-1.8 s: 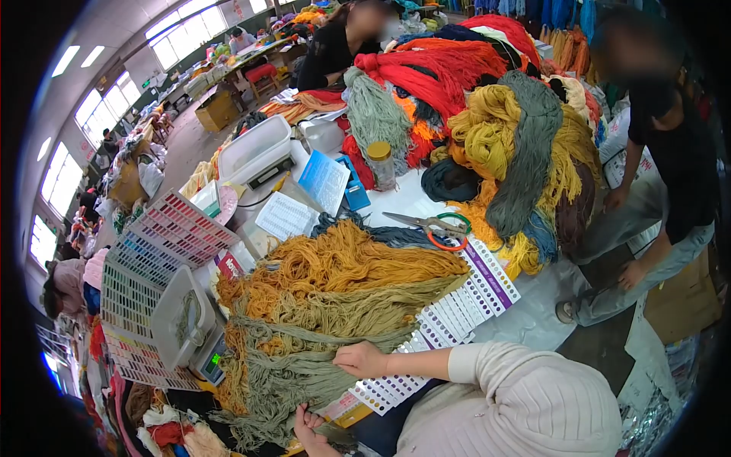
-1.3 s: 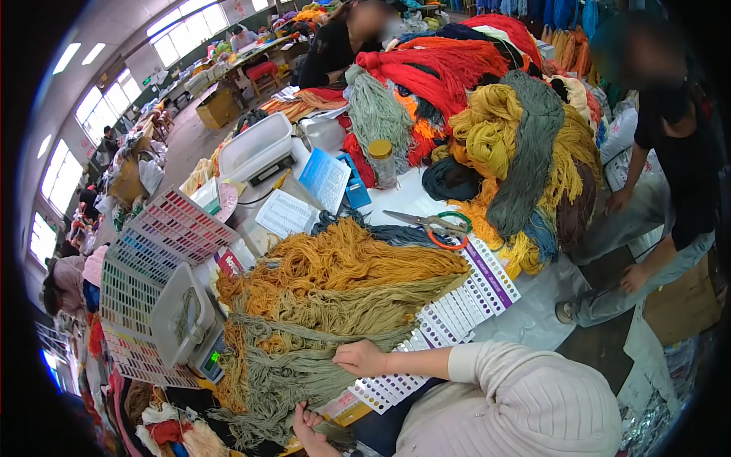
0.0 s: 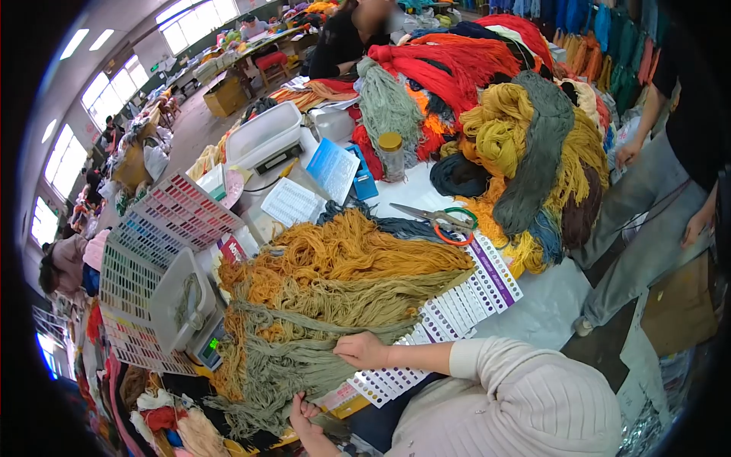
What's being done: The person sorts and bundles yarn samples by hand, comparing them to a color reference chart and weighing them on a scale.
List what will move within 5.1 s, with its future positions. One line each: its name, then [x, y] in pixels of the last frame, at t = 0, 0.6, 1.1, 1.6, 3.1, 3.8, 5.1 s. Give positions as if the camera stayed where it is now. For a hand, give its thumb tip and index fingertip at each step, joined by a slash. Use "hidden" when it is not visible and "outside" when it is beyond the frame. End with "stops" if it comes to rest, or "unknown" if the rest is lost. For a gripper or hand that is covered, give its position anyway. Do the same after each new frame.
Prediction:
thick sage-green yarn bundle: [329, 425] [311, 427] [303, 455] outside [311, 445] [320, 438] [314, 437]
thin sage-green yarn sample: [188, 297] [188, 297] [188, 297] [188, 297] [278, 395] [276, 393] [292, 393]
left hand: [292, 396]/[300, 395] [291, 406]/[297, 403] [286, 444]/[289, 439] outside [327, 430]/[325, 425] [333, 422]/[330, 416] [326, 418]/[326, 415]
right hand: [341, 355]/[338, 352] [337, 356]/[333, 354] [334, 357]/[330, 355] [211, 345]/[204, 340] [333, 425]/[317, 417] [337, 419]/[324, 407] [333, 418]/[324, 416]

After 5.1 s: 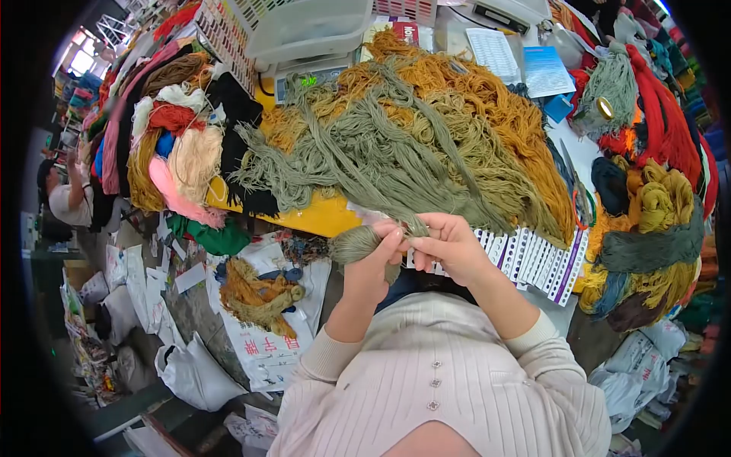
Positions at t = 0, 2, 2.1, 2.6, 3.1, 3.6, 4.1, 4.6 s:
thick sage-green yarn bundle: [358, 243] [255, 277] [251, 286] [367, 294] [383, 270] [407, 254] [392, 252] [380, 247]
thin sage-green yarn sample: [356, 183] [454, 133] [473, 126] [399, 156] [427, 198] [448, 190] [449, 192] [437, 195]
left hand: [396, 235]/[399, 232] [181, 297]/[182, 293] [174, 313]/[176, 310] [342, 243]/[353, 269] [364, 227]/[386, 244] [383, 214]/[442, 215] [418, 233]/[443, 219] [415, 240]/[431, 225]
right hand: [416, 242]/[402, 232] [539, 136]/[538, 140] [574, 119]/[574, 123] [434, 176]/[439, 183] [435, 253]/[426, 243] [456, 243]/[450, 238] [450, 244]/[440, 241] [445, 240]/[433, 236]

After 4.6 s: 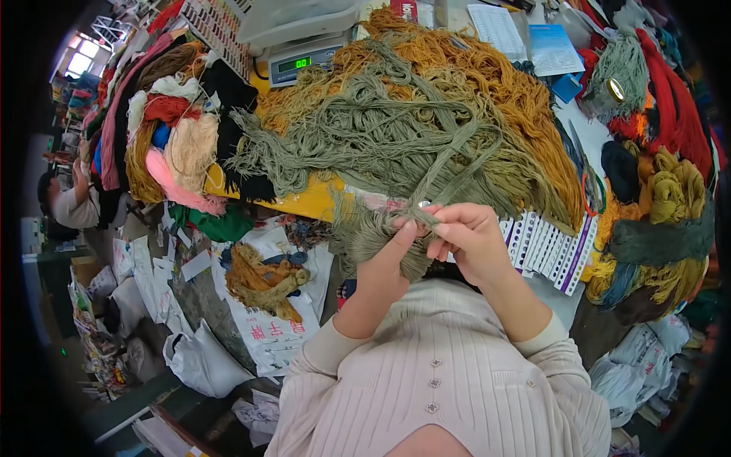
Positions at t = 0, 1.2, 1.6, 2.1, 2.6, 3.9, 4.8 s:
thick sage-green yarn bundle: [371, 234] [252, 319] [248, 341] [267, 311] [248, 255] [263, 226] [260, 217]
thin sage-green yarn sample: [434, 177] [378, 96] [258, 35] outside [294, 15] [294, 15] [265, 114]
left hand: [409, 226]/[427, 210] [212, 353]/[211, 352] [232, 353]/[235, 356] [237, 317]/[240, 314] [245, 264]/[250, 267] [267, 213]/[277, 208] [279, 190]/[288, 179]
right hand: [441, 226]/[428, 222] outside unknown

